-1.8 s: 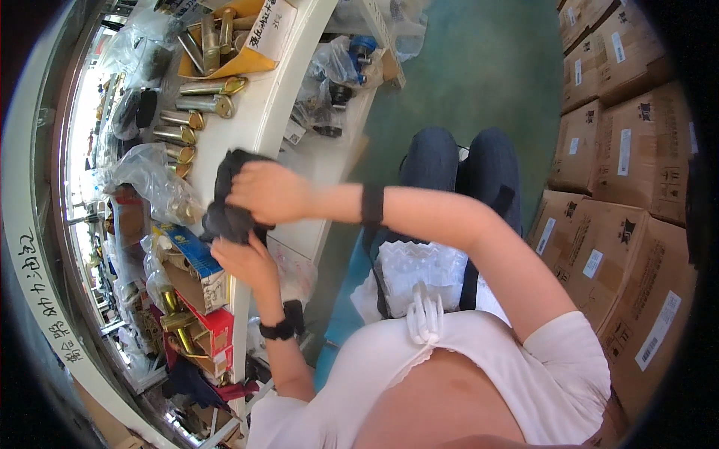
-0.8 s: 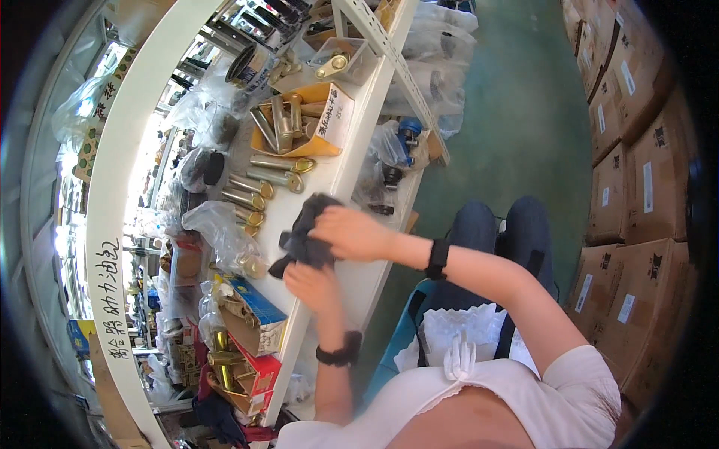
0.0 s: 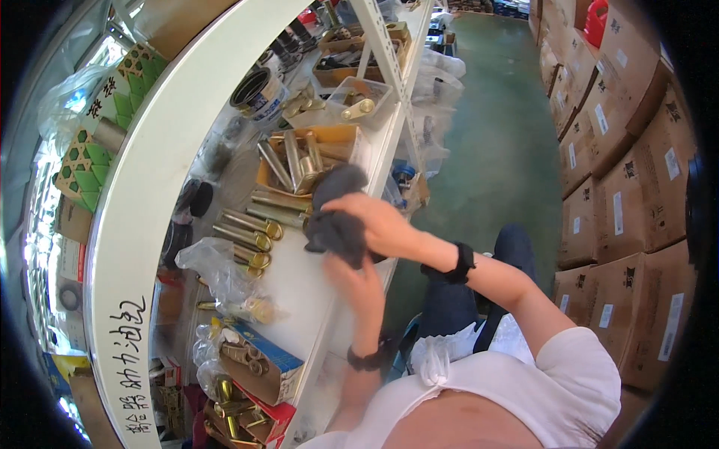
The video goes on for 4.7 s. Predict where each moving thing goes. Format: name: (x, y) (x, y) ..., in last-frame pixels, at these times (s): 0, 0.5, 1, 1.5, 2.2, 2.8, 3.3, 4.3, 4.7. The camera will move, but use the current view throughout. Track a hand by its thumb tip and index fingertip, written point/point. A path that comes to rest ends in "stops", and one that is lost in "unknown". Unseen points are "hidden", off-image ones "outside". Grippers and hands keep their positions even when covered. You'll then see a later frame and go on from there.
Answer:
dark gray cloth: (335, 219) (405, 217) (526, 188) (490, 198) (471, 203) (379, 256) (376, 298) (390, 237) (336, 262)
clear plastic box with orange label and brass pins: (361, 103) (361, 103) (345, 101) (348, 109) (447, 178) (354, 295) (289, 291) (274, 296) (274, 296)
left hand: (369, 252)/(335, 247) (385, 222)/(355, 202) (368, 111)/(356, 100) (378, 120)/(364, 117) (466, 216)/(455, 213) (402, 324)/(380, 333) (336, 312)/(317, 324) (301, 317)/(277, 304) (353, 318)/(324, 304)
right hand: (355, 226)/(333, 209) (447, 198)/(431, 184) (543, 185)/(531, 167) (508, 191)/(495, 179) (478, 189)/(462, 171) (371, 248)/(345, 260) (391, 273)/(368, 268) (397, 249)/(381, 223) (345, 301)/(322, 285)

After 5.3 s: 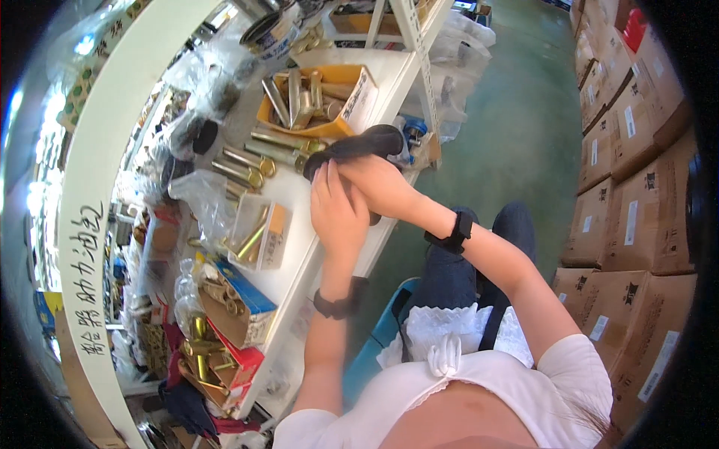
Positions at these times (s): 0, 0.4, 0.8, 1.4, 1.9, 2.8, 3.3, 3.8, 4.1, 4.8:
dark gray cloth: (357, 149) (368, 128) (401, 109) (373, 57) (371, 65) (353, 65) (390, 78) (358, 72) (351, 68) (400, 105)
left hand: (355, 189)/(331, 164) (364, 166)/(347, 136) (416, 168)/(398, 134) (428, 113)/(402, 84) (402, 107)/(395, 88) (397, 97)/(387, 77) (401, 125)/(402, 101) (411, 90)/(390, 72) (407, 85)/(380, 66) (404, 147)/(406, 126)
right hand: (347, 187)/(336, 170) (361, 168)/(354, 154) (427, 121)/(413, 96) (362, 74)/(345, 66) (367, 71)/(365, 63) (345, 69)/(343, 61) (392, 80)/(388, 69) (347, 64)/(334, 60) (339, 64)/(325, 60) (407, 90)/(400, 73)

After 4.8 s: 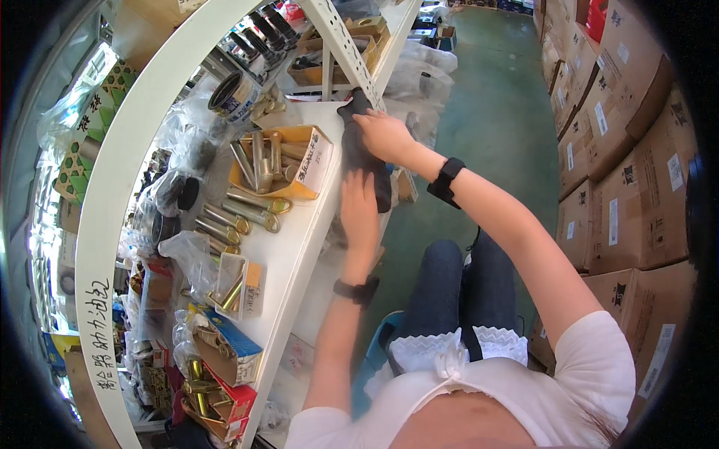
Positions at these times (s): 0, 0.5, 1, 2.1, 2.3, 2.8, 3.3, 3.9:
dark gray cloth: (362, 152) (359, 129) (355, 137) (362, 209) (373, 214) (300, 226) (302, 234) (313, 227)
left hand: (367, 194)/(367, 173) (363, 166)/(357, 144) (351, 181)/(350, 157) (362, 223)/(344, 200) (357, 211)/(348, 198) (317, 241)/(283, 236) (322, 227)/(290, 213) (334, 227)/(311, 208)
right hand: (367, 136)/(358, 120) (333, 117)/(327, 103) (342, 122)/(337, 110) (377, 211)/(342, 184) (385, 223)/(356, 184) (348, 237)/(319, 199) (338, 171)/(325, 161) (294, 126)/(300, 84)

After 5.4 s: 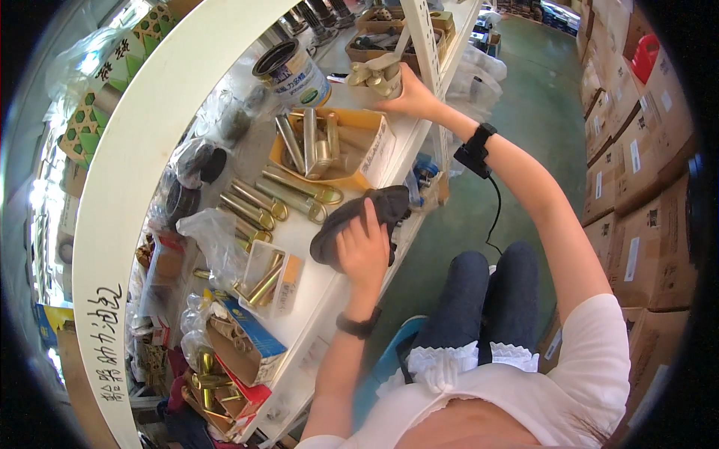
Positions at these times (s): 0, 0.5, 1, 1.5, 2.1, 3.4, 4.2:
dark gray cloth: (359, 222) (357, 218) (357, 214) (362, 214) (366, 209) (346, 261) (337, 264)
left hand: (379, 226)/(365, 200) (384, 217)/(369, 193) (385, 212)/(372, 188) (383, 209)/(374, 189) (388, 210)/(378, 188) (360, 262)/(351, 240) (351, 270)/(344, 245)
right hand: (376, 106)/(384, 63) (380, 180)/(367, 160) (365, 172)/(364, 156) (360, 174)/(359, 157) (362, 165)/(376, 149) (369, 163)/(379, 154) (393, 294)/(366, 274)

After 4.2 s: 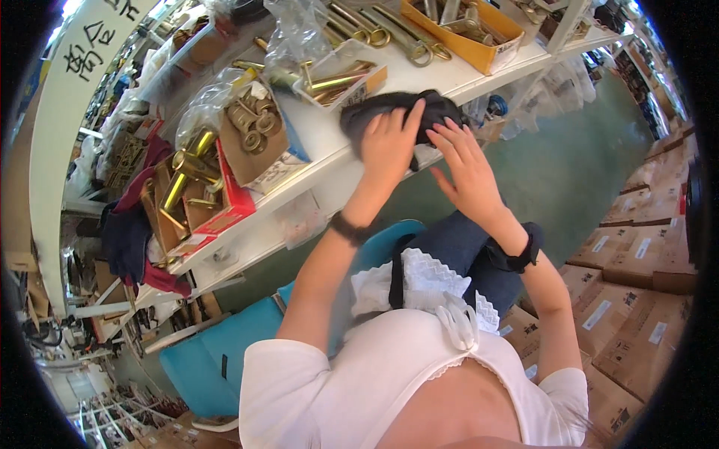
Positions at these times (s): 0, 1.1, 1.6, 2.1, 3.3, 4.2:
dark gray cloth: (400, 117) (353, 139) (364, 136) (374, 142) (389, 169) (399, 167)
left hand: (408, 130)/(420, 103) (350, 140)/(357, 113) (355, 136)/(372, 113) (364, 149)/(383, 123) (387, 187)/(402, 175) (414, 184)/(420, 171)
right hand: (438, 172)/(432, 135) (635, 160)/(636, 155) unknown

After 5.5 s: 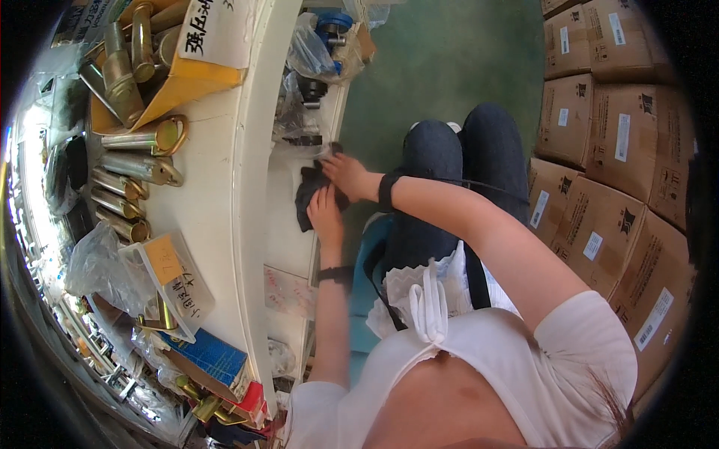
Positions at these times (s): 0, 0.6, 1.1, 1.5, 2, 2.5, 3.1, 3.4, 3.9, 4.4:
dark gray cloth: (317, 191) (330, 143) (315, 194) (330, 135) (333, 150) (333, 164) (329, 176) (317, 219) (335, 135) (317, 209)
left hand: (335, 203)/(330, 185) (333, 162)/(334, 137) (325, 204)/(319, 184) (337, 156)/(336, 131) (340, 172)/(340, 147) (345, 186)/(343, 164) (342, 203)/(335, 180) (326, 244)/(314, 225) (341, 153)/(333, 131) (320, 226)/(308, 212)
right hand: (349, 197)/(326, 170) (358, 129)/(333, 105) (350, 192)/(324, 169) (354, 121)/(334, 99) (351, 144)/(330, 120) (350, 163)/(326, 142) (341, 159)/(328, 142) (337, 223)/(320, 212) (359, 128)/(335, 113) (350, 214)/(324, 197)

